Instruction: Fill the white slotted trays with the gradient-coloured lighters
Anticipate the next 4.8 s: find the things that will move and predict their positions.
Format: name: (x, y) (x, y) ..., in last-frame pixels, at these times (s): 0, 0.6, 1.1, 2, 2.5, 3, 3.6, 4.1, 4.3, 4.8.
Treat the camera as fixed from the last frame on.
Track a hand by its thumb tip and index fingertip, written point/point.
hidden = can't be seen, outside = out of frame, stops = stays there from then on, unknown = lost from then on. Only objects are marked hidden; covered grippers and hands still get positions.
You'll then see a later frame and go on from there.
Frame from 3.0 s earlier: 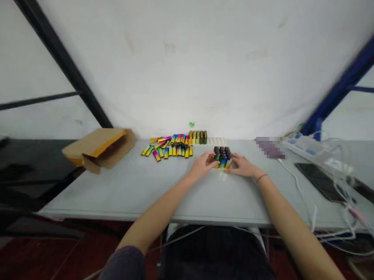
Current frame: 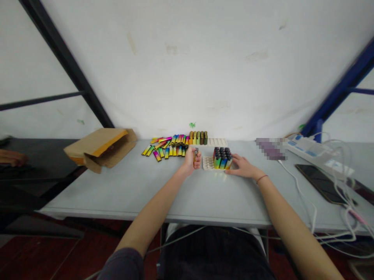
gold gradient lighter: (196, 156) (192, 153) (203, 152) (211, 153) stops
gold gradient lighter: hidden hidden hidden (190, 151) (193, 154) (195, 156) (192, 154) (191, 154) (192, 155) (204, 152)
left hand: (196, 148)/(197, 155) (191, 147)/(194, 153) (207, 150)/(208, 149) (193, 152)/(192, 148) (195, 154)/(195, 154) (193, 144)/(199, 151) (191, 146)/(194, 152) (191, 147)/(193, 152) (191, 146)/(194, 151) (208, 153)/(209, 150)

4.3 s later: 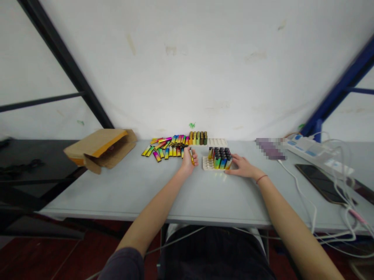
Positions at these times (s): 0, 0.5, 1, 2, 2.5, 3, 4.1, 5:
gold gradient lighter: (192, 156) (204, 152) (209, 155) stops
blue-yellow gradient lighter: (187, 153) (187, 153) (187, 153) (188, 152) (191, 147) (194, 153) (190, 152) (203, 152)
left hand: (191, 146)/(194, 151) (208, 153)/(209, 150) (209, 156)/(209, 151) (190, 156)/(190, 156) (191, 146)/(193, 148) (192, 141)/(197, 149) (187, 144)/(191, 154) (208, 152)/(207, 150)

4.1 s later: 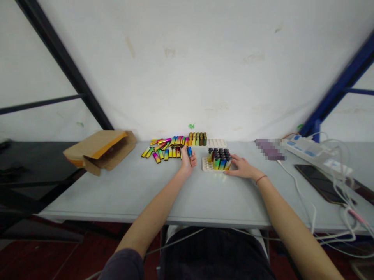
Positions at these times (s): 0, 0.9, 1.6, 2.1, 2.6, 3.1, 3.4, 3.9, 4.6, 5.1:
blue-yellow gradient lighter: (190, 152) (202, 153) (209, 157) stops
blue-yellow gradient lighter: (182, 154) (182, 154) (182, 154) (182, 152) (192, 156) (196, 155) (191, 155) (193, 155) (191, 154) (202, 153)
left hand: (187, 145)/(191, 154) (207, 153)/(207, 151) (210, 160)/(210, 153) (187, 151)/(185, 149) (193, 158)/(193, 154) (198, 147)/(200, 154) (191, 145)/(194, 155) (193, 148)/(194, 156) (190, 146)/(193, 154) (208, 154)/(208, 151)

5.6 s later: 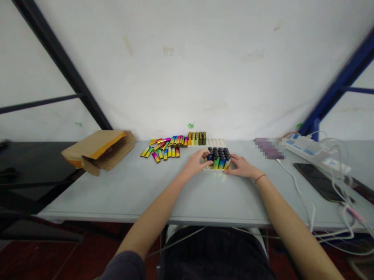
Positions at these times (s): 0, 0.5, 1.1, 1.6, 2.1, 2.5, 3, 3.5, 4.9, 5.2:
red-yellow gradient lighter: (177, 152) (177, 152) (181, 154) (190, 154) (191, 152) (191, 153) (196, 156) (194, 152) (190, 153) (189, 153)
gold gradient lighter: (173, 152) (173, 152) (177, 154) (185, 154) (186, 154) hidden hidden hidden hidden hidden
yellow gradient lighter: (169, 152) (169, 152) (172, 154) (181, 153) hidden hidden hidden (182, 152) stops
blue-green gradient lighter: (165, 154) (165, 154) (168, 154) (176, 153) stops
rainbow gradient lighter: (160, 154) (160, 154) (162, 155) (171, 154) stops
magenta-yellow gradient lighter: (155, 157) (155, 157) (158, 157) (167, 157) (169, 154) stops
left hand: (212, 162)/(211, 154) (205, 155)/(205, 149) (181, 153)/(172, 150) (188, 155)/(182, 150) (192, 157)/(188, 149) (193, 157)/(190, 151) (196, 158)/(195, 157) (197, 153)/(196, 151) (190, 145)/(191, 153) (189, 146)/(191, 153)

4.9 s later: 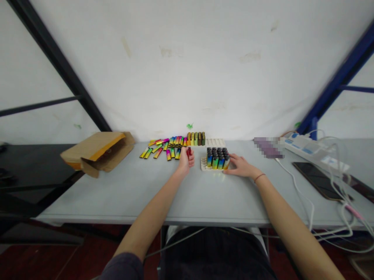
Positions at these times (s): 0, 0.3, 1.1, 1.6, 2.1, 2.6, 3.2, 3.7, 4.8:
red-yellow gradient lighter: (189, 154) (189, 154) (190, 151) (204, 160) (208, 162) stops
left hand: (189, 146)/(190, 153) (188, 147)/(190, 154) (194, 149)/(191, 148) (209, 163)/(208, 160) (209, 166)/(207, 157) (199, 154)/(199, 151) (191, 159)/(191, 157) (196, 150)/(194, 147) (182, 146)/(184, 152)

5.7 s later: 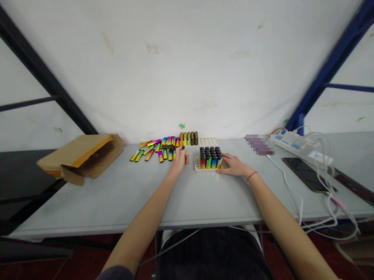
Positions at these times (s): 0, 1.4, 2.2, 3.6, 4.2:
gold gradient lighter: (183, 152) (197, 154) stops
yellow gradient lighter: hidden (180, 155) (183, 152) (176, 152) (193, 154)
left hand: (185, 147)/(186, 151) (183, 159)/(180, 156) (187, 147)/(186, 149) (172, 144)/(177, 154) (197, 154)/(198, 152)

